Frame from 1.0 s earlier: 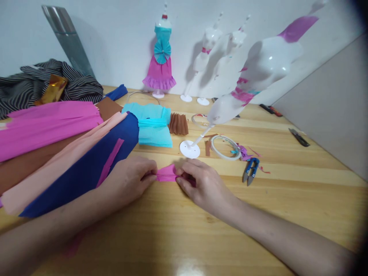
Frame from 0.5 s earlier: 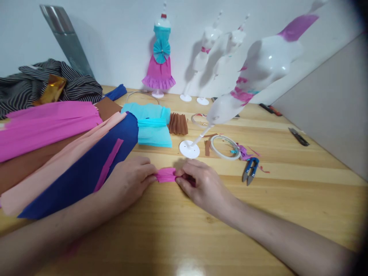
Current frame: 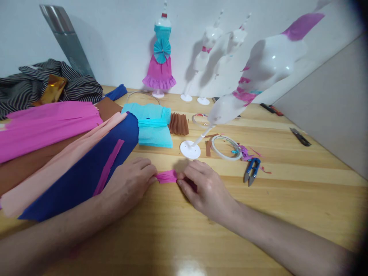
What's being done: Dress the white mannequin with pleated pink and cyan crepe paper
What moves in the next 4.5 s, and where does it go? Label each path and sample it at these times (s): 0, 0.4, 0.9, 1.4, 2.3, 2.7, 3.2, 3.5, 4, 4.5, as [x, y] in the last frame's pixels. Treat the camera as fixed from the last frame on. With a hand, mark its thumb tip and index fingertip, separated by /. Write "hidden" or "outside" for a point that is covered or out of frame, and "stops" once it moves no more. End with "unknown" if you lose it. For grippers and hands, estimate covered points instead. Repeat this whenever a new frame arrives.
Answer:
small pleated pink crepe paper: [167, 177] [169, 178] [166, 179] [168, 186] [170, 184] [168, 182] [161, 181] [168, 186] [168, 185] [171, 187]
left hand: [154, 174]/[152, 180] [152, 175]/[153, 183] [157, 179]/[165, 174] [166, 184]/[168, 182] [162, 183]/[163, 189] [157, 177]/[157, 182] [147, 178]/[160, 170] [168, 188]/[170, 183] [164, 181]/[160, 188] [164, 184]/[158, 194]
right hand: [181, 178]/[179, 183] [184, 178]/[184, 187] [182, 180]/[182, 188] [180, 185]/[181, 194] [178, 186]/[179, 192] [179, 184]/[178, 189] [180, 182]/[180, 190] [179, 185]/[180, 193] [178, 185]/[179, 194] [173, 193]/[173, 189]

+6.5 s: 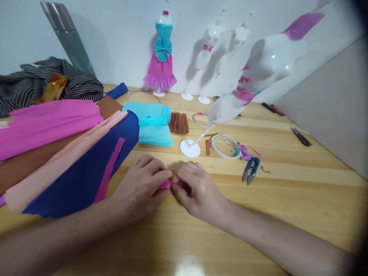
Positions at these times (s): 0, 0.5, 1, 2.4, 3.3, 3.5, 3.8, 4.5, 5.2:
small pleated pink crepe paper: [166, 185] [172, 186] [168, 189] [285, 78] [264, 77] [264, 75] [266, 76] [269, 62] [256, 83]
white mannequin with purple neck: [254, 79] [254, 79] [254, 79] [255, 74] [254, 70] [255, 69] [252, 71] [241, 65] [246, 71]
left hand: [166, 183]/[169, 184] [165, 178]/[159, 188] [166, 180]/[160, 192] [238, 108]/[232, 81] [244, 102]/[230, 92] [246, 100]/[230, 92] [243, 99]/[225, 91] [234, 95]/[220, 75] [238, 97]/[224, 77]
right hand: [176, 183]/[176, 188] [174, 188]/[172, 187] [170, 186]/[175, 193] [284, 104]/[275, 119] [256, 96]/[251, 104] [254, 96]/[251, 103] [253, 96]/[250, 104] [273, 100]/[277, 119] [250, 108]/[248, 117]

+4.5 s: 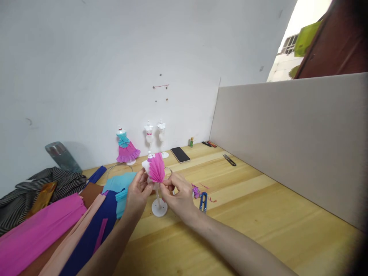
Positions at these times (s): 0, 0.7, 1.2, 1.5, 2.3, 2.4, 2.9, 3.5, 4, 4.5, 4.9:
small pleated pink crepe paper: [157, 169] [162, 171] [161, 171] [161, 171] [158, 174] [158, 174] [158, 176] [157, 177] [158, 176] stops
left hand: [154, 180]/[150, 167] [156, 181]/[152, 168] [156, 182]/[155, 174] [159, 185]/[154, 174] [158, 180]/[155, 176] [158, 180]/[155, 175] [158, 181]/[156, 176] [158, 181]/[157, 177] [157, 181]/[156, 176] [157, 181]/[156, 175] [156, 182]/[155, 180]
right hand: [165, 182]/[167, 192] [164, 183]/[165, 188] [163, 182]/[164, 188] [162, 182]/[164, 188] [161, 182]/[162, 187] [162, 181]/[161, 186] [162, 178]/[163, 183] [163, 179]/[162, 185] [161, 180]/[157, 184] stops

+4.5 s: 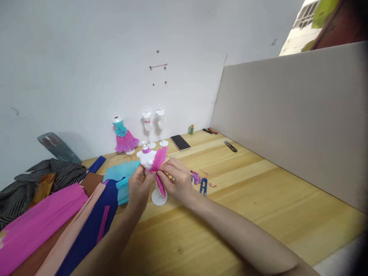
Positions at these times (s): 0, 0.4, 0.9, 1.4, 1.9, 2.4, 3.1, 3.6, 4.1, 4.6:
left hand: [156, 170]/[155, 163] [155, 171]/[155, 169] [161, 176]/[156, 168] [159, 173]/[155, 165] [158, 173]/[154, 164] [157, 173]/[150, 159] [157, 172]/[155, 159] [159, 172]/[156, 163] [159, 173]/[155, 162] [160, 176]/[153, 165]

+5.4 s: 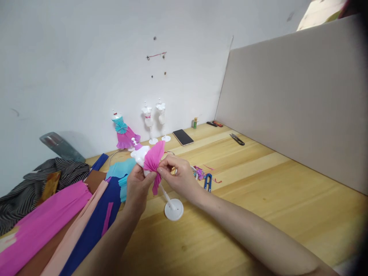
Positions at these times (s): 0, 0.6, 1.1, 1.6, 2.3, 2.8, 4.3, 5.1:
left hand: [158, 170]/[152, 160] [158, 170]/[154, 159] [157, 171]/[154, 161] [157, 171]/[154, 162] [153, 172]/[153, 165] [155, 172]/[155, 170] [153, 173]/[151, 166] [154, 176]/[154, 180]

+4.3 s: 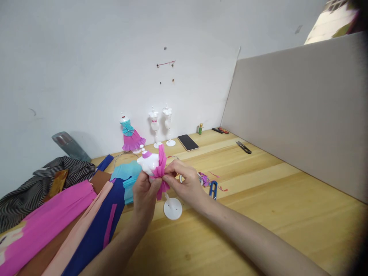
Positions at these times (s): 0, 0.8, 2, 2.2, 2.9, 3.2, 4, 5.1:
left hand: [161, 176]/[158, 169] [162, 180]/[161, 183] [161, 181]/[158, 184] [162, 182]/[158, 185] [161, 179]/[159, 178] [160, 179]/[158, 180] [160, 180]/[159, 179] [159, 180]/[160, 174]

